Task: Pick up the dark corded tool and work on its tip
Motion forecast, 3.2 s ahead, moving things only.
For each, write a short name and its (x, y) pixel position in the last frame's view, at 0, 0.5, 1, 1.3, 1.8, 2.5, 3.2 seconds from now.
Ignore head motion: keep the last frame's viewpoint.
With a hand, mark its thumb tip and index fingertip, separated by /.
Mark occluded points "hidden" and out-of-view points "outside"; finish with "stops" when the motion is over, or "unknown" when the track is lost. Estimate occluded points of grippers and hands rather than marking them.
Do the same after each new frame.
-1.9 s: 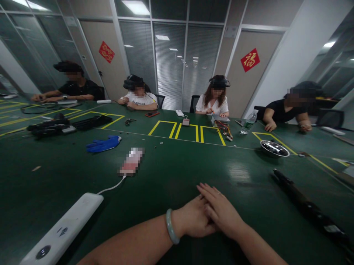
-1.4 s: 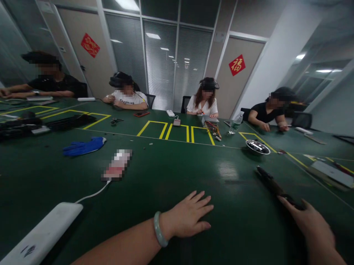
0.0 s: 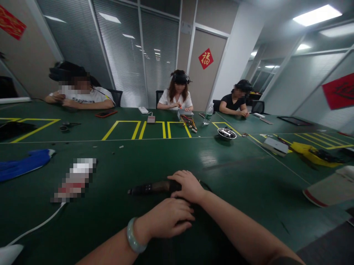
left hand: (190, 228)/(198, 223) (190, 214)/(193, 210) (195, 186)/(195, 181) (194, 181)/(194, 179) stops
right hand: (171, 198)/(169, 177) (215, 206)/(218, 204) (198, 184)/(200, 186) (201, 179)/(198, 178) stops

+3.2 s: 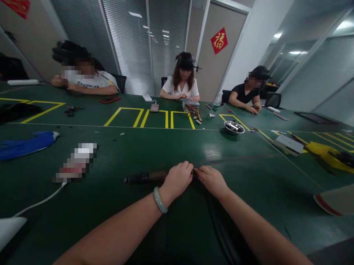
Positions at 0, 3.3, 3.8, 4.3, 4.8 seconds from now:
dark corded electric screwdriver: (159, 176) (237, 159) (237, 159) (251, 167) (190, 156)
left hand: (192, 174)/(191, 172) (175, 211)/(186, 193) (177, 212)/(185, 192) (179, 211)/(188, 192) (180, 213)/(189, 194)
right hand: (199, 174)/(196, 172) (160, 201)/(153, 181) unknown

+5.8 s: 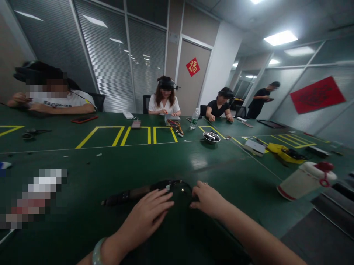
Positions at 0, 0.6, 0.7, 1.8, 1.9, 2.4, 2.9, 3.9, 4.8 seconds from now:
dark corded electric screwdriver: (143, 192) (142, 192) (136, 193) (134, 193) (133, 193) (132, 193) (131, 194) (158, 179) (220, 171)
left hand: (163, 214)/(174, 203) (154, 194)/(159, 181) (149, 195)/(154, 182) (166, 186)/(166, 185) (165, 186)/(166, 186) (165, 187)/(165, 187) (165, 186)/(165, 186) (161, 227)/(168, 203) (158, 218)/(162, 195)
right hand: (192, 206)/(192, 197) (176, 191)/(177, 194) (176, 188)/(176, 191) (175, 185)/(173, 186) (174, 185)/(172, 185) (173, 185)/(171, 185) (173, 184)/(170, 183) (187, 172)/(186, 173) (203, 185)/(206, 167)

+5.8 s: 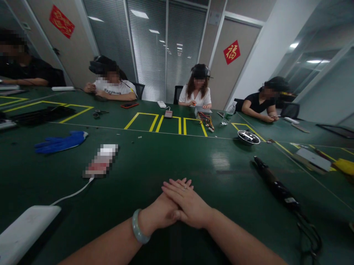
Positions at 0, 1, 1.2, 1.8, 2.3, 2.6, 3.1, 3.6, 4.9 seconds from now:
dark corded electric screwdriver: (273, 183) (272, 182) (253, 169) (168, 187) (167, 191) (168, 191) (170, 189) stops
left hand: (188, 208)/(195, 188) (190, 208)/(196, 189) (191, 207)/(197, 190) (193, 226)/(206, 227) (191, 202)/(195, 195) (191, 199)/(197, 188) (197, 194)/(199, 188) (202, 188)/(203, 185) (201, 188)/(201, 187)
right hand: (172, 210)/(167, 184) (268, 182)/(280, 186) (253, 173)/(259, 172) (179, 193)/(178, 183) (196, 192)/(193, 173) (227, 213)/(226, 206) (206, 194)/(207, 196) (215, 184)/(214, 182) (209, 187)/(206, 185)

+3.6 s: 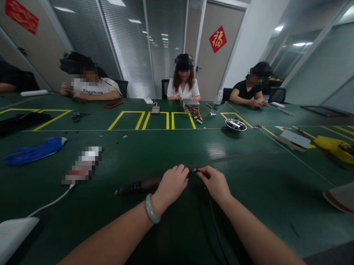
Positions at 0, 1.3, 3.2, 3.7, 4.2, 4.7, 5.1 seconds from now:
dark corded electric screwdriver: (154, 183) (153, 183) (242, 161) (242, 161) (242, 161) (243, 160) (234, 157)
left hand: (186, 179)/(187, 176) (186, 179)/(186, 178) (175, 193)/(179, 176) unknown
right hand: (200, 174)/(199, 172) (194, 177)/(191, 176) (218, 180)/(224, 162) (153, 232)/(147, 193) (163, 206)/(158, 177) (240, 161)/(252, 164) (237, 162)/(241, 160)

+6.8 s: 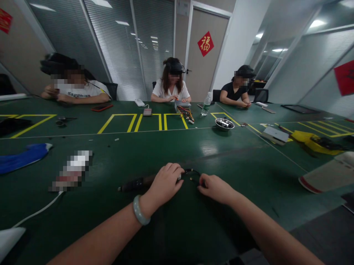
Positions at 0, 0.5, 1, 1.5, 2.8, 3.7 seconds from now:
dark corded electric screwdriver: (154, 180) (155, 180) (155, 178) (155, 180) (154, 179) (217, 158)
left hand: (183, 180)/(185, 173) (187, 174)/(187, 172) (187, 174)/(185, 172) (187, 174)/(186, 173) (185, 173)/(186, 170) (171, 199)/(176, 180)
right hand: (200, 189)/(201, 186) (193, 175)/(195, 179) (197, 174)/(193, 171) (196, 175)/(193, 173) (192, 172)/(188, 170) unknown

